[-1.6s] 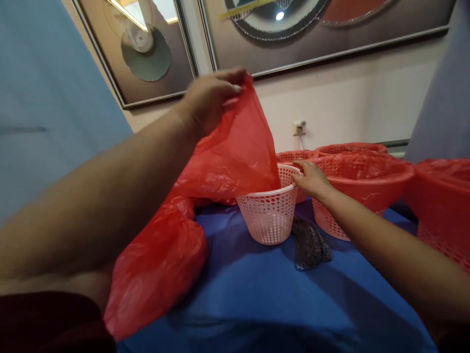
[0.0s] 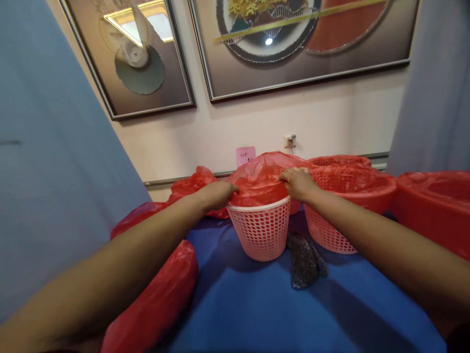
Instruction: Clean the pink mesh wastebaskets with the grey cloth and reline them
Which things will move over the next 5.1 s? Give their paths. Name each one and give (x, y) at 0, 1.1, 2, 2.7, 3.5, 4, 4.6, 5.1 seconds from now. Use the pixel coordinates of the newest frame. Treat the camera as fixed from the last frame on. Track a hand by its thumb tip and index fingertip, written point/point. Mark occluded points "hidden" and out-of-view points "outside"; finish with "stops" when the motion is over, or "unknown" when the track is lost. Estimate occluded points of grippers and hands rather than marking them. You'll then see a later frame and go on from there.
red plastic liner bag: (261, 180) (262, 181) (259, 186) (247, 191) (247, 192) (251, 196) (255, 192) (252, 197)
left hand: (231, 197)/(235, 197) (219, 215)/(224, 209) (236, 194)/(229, 200) (217, 202)/(213, 203) (213, 205)/(214, 209) (230, 216)/(227, 222) (228, 195)/(221, 196) (217, 205)/(216, 201)
right hand: (287, 181)/(278, 183) (262, 206)/(255, 196) (256, 212)/(253, 197) (271, 209)/(273, 206) (250, 222)/(247, 211) (276, 211)/(267, 201) (253, 217)/(248, 210) (268, 214)/(269, 210)

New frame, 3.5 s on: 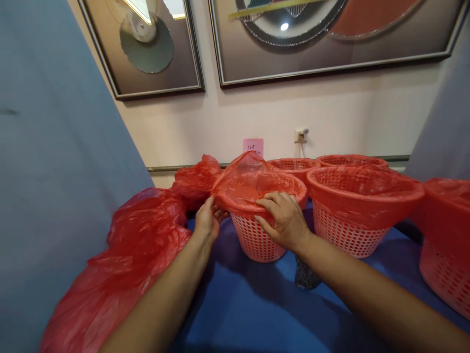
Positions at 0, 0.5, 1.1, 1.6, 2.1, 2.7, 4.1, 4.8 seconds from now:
red plastic liner bag: (256, 184) (261, 189) (265, 186) (261, 190) (261, 193) (260, 192) (261, 193) (261, 187)
left hand: (218, 196)/(218, 200) (237, 209)/(232, 215) (234, 186)/(226, 187) (222, 196)/(222, 191) (222, 207)/(222, 202) (225, 202)/(222, 201) (221, 205)/(215, 200) (231, 188)/(234, 187)
right hand: (259, 217)/(256, 205) (287, 207)/(278, 196) (261, 212)/(256, 204) (279, 210)/(279, 206) (271, 218)/(264, 218) (254, 219)/(247, 205) (264, 218)/(257, 207) (283, 205)/(279, 199)

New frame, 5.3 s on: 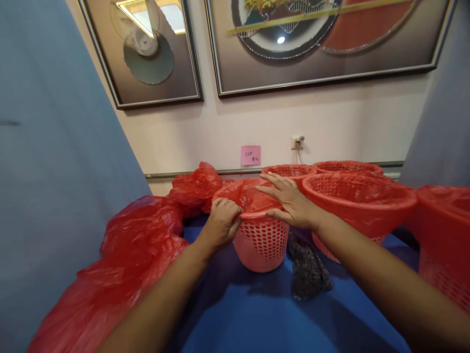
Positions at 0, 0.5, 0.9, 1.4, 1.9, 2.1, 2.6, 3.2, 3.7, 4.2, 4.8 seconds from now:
red plastic liner bag: (251, 196) (244, 199) (244, 197) (251, 198) (253, 199) (254, 199) (255, 202) (255, 201) (259, 199) (256, 195) (261, 189)
pink mesh wastebasket: (259, 231) (249, 228) (249, 227) (255, 227) (254, 227) (254, 226) (256, 224) (256, 224) (260, 223) (262, 218) (268, 216)
grey speckled cloth: (309, 270) (309, 270) (309, 270) (309, 270) (309, 270) (309, 270) (309, 270) (309, 270) (309, 270) (304, 269) (302, 309)
left hand: (241, 217)/(241, 219) (226, 216)/(230, 211) (221, 213)/(226, 208) (222, 211)/(227, 207) (225, 218)/(218, 209) (219, 211)/(218, 211) (224, 221)/(221, 220) (223, 224)/(219, 222) (257, 220)/(255, 205) (252, 210)/(249, 210) (263, 209)/(259, 203)
right hand: (262, 216)/(256, 195) (254, 207)/(248, 195) (256, 198)/(257, 194) (260, 198)/(269, 200) (267, 228)/(261, 207) (274, 223)/(271, 208) (283, 227)/(279, 224) (286, 231)/(280, 221) (293, 241)/(290, 226) (308, 277)/(294, 257) (355, 287)/(345, 264)

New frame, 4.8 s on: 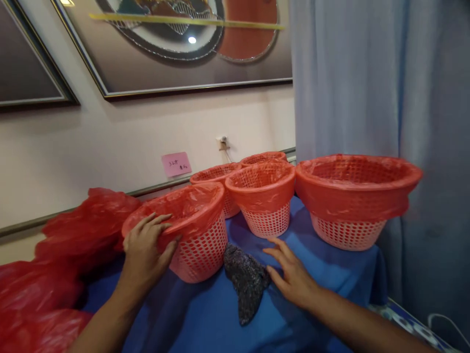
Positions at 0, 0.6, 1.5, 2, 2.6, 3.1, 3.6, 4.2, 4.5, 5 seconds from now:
red plastic liner bag: (178, 211) (182, 212) (173, 218) (173, 218) (173, 218) (178, 211) (192, 208) (189, 221) stops
pink mesh wastebasket: (189, 237) (190, 239) (184, 239) (184, 239) (184, 239) (189, 237) (200, 235) (194, 247) stops
left hand: (177, 234)/(173, 229) (183, 231)/(180, 229) (206, 231)/(202, 212) (258, 195)/(255, 191) (269, 199)/(263, 181) (192, 227)/(187, 231) (203, 227)/(201, 230) (162, 292)/(161, 281) (178, 300)/(183, 296) (164, 299)/(171, 295)
right hand: (272, 267)/(263, 251) (287, 273)/(280, 251) (344, 201)/(349, 179) (378, 189)/(384, 190) (382, 194)/(385, 179) (328, 242)/(321, 228) (281, 276)/(272, 272) (279, 280)/(275, 279) (279, 278)/(276, 276) (270, 267)/(269, 265)

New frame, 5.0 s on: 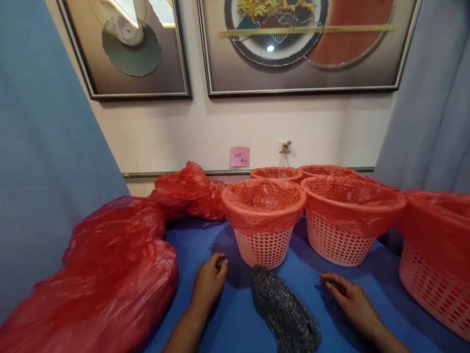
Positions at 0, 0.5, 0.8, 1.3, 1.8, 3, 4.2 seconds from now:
left hand: (226, 260)/(228, 258) (232, 219)/(191, 188) (231, 206)/(198, 175) (226, 200)/(205, 177) (227, 203)/(203, 179) (249, 220)/(258, 210) (259, 188)/(245, 200)
right hand: (325, 282)/(319, 278) (335, 223)/(387, 193) (325, 206)/(358, 171) (314, 193)/(328, 163) (311, 196)/(326, 166) (291, 255)/(287, 237) (265, 232)/(255, 210)

